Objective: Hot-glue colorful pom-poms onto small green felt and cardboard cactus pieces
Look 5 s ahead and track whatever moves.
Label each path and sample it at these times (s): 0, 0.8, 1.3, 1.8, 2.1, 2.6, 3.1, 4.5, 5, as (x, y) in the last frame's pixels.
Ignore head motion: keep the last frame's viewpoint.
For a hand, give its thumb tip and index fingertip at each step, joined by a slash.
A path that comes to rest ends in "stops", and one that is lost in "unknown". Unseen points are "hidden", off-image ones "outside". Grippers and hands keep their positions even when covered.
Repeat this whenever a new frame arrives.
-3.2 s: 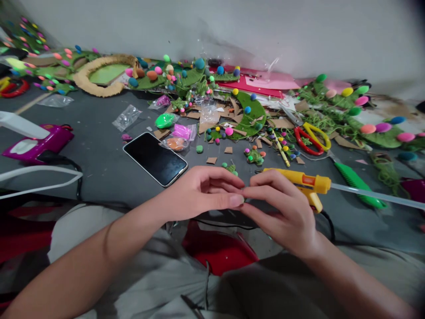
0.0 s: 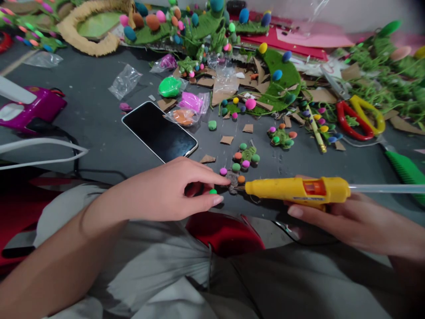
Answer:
yellow hot glue gun: (303, 191) (315, 194) (343, 191) (343, 194) (343, 193) (343, 193) (354, 186) (367, 165) (370, 170)
small bright green ball: (212, 191) (213, 192) (235, 190) (236, 190) (237, 187) (238, 191) stops
left hand: (219, 200)/(232, 184) (219, 199)/(230, 186) (232, 195)/(236, 191) (239, 195)/(232, 188) (237, 192)/(234, 184) (234, 192)/(231, 192) (224, 187)/(232, 176) (232, 199)/(216, 173) (172, 101)/(168, 109)

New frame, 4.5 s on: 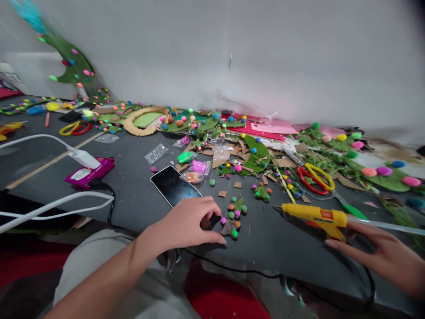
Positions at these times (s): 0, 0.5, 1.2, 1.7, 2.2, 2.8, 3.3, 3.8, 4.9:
bag of green clay: (185, 157) (185, 157) (185, 157) (185, 156) (185, 150) (196, 160) (220, 191) (230, 206) (237, 215)
left hand: (228, 243)/(216, 221) (190, 172)/(186, 174) (183, 154)/(173, 165) (186, 164)/(186, 152) (184, 154)/(184, 147) (195, 148)/(198, 154) (225, 194)/(221, 186) (236, 210)/(231, 200) (245, 217)/(240, 205)

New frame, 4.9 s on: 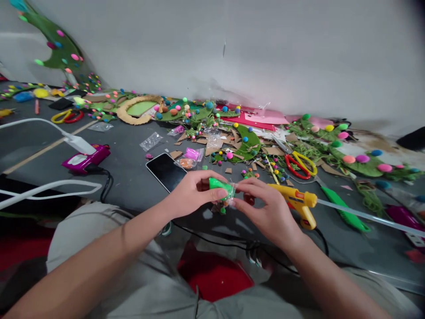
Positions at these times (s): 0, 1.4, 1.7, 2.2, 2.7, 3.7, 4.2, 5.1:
bag of green clay: (222, 190) hidden (175, 146) stops
bag of orange clay: (186, 163) (185, 161) (185, 162) (218, 180) (221, 192) (222, 189) (226, 194) (183, 156)
left hand: (230, 193)/(227, 185) (190, 165)/(188, 158) (191, 168)/(188, 162) (215, 186)/(220, 177) (221, 199)/(229, 183) (223, 190)/(228, 185) (226, 193)/(228, 190) (184, 158)/(187, 151)
right hand: (230, 200)/(229, 194) (239, 206)/(232, 204) (241, 203)/(235, 201) (237, 194)/(229, 191) (231, 190)/(228, 196) (231, 193)/(228, 190) (229, 197)/(229, 194) (233, 205)/(233, 201)

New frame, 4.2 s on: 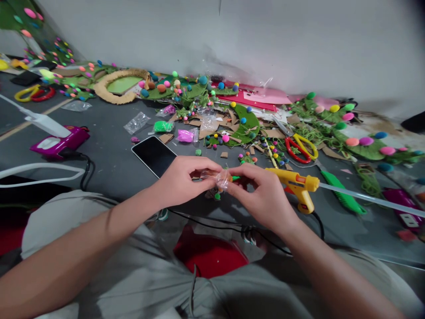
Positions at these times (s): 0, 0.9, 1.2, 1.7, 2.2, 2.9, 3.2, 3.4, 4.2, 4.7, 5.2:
bag of orange clay: (219, 179) (173, 139) (171, 140) (169, 142) stops
green and orange clay lump: (234, 178) (231, 183) (225, 181) (220, 189) (212, 172) (219, 171) (223, 174) (221, 175) (207, 162) (213, 161) (214, 155)
left hand: (219, 178)/(222, 175) (174, 141)/(178, 133) (200, 165)/(211, 156) (222, 200)/(235, 188) (222, 175)/(220, 169) (220, 165)/(225, 168) (227, 181)/(230, 169) (228, 182)/(232, 171) (208, 166)/(213, 156) (212, 164)/(215, 158) (211, 162)/(218, 152)
right hand: (223, 183)/(223, 179) (227, 191)/(227, 186) (226, 193)/(220, 178) (222, 194)/(233, 184) (229, 197)/(225, 170) (279, 165)/(235, 158) (269, 170)/(229, 162) (253, 180)/(214, 172) (230, 177)/(222, 166) (216, 164)/(216, 164) (221, 162)/(217, 151)

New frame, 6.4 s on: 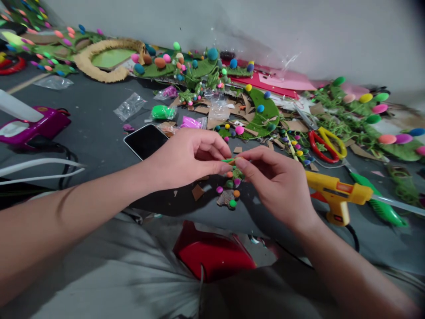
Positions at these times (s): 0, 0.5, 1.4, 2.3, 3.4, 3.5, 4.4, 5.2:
green and orange clay lump: (230, 161) (233, 159) (234, 165) (235, 163) (217, 156) (216, 153) (200, 134) (203, 140)
left hand: (233, 171)/(229, 162) (235, 171)/(236, 150) (233, 172)/(230, 159) (237, 171)/(233, 156) (216, 157)/(218, 143) (212, 156)/(216, 141) (199, 135)/(203, 120) (205, 141)/(207, 129)
right hand: (237, 162)/(236, 164) (237, 165)/(235, 160) (241, 163)/(242, 168) (241, 163)/(239, 167) (234, 163)/(230, 154) (235, 160)/(227, 153) (210, 147)/(192, 128) (208, 144)/(202, 142)

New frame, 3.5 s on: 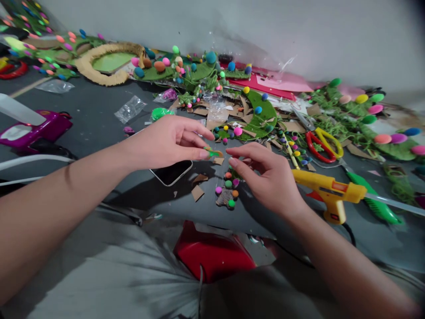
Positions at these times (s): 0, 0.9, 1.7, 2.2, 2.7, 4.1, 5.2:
green and orange clay lump: (214, 154) (199, 136) (202, 142) (206, 138) (202, 146) (206, 142) (210, 143)
left hand: (211, 157)/(214, 142) (198, 137)/(201, 122) (203, 142)/(205, 130) (205, 150)/(211, 129) (206, 156)/(211, 129) (208, 160)/(209, 129) (211, 159)/(209, 137)
right hand: (233, 161)/(225, 154) (208, 149)/(190, 130) (207, 146)/(201, 144) (213, 139)/(212, 138) (204, 151)/(203, 146) (204, 148)/(204, 138) (219, 132)/(220, 134)

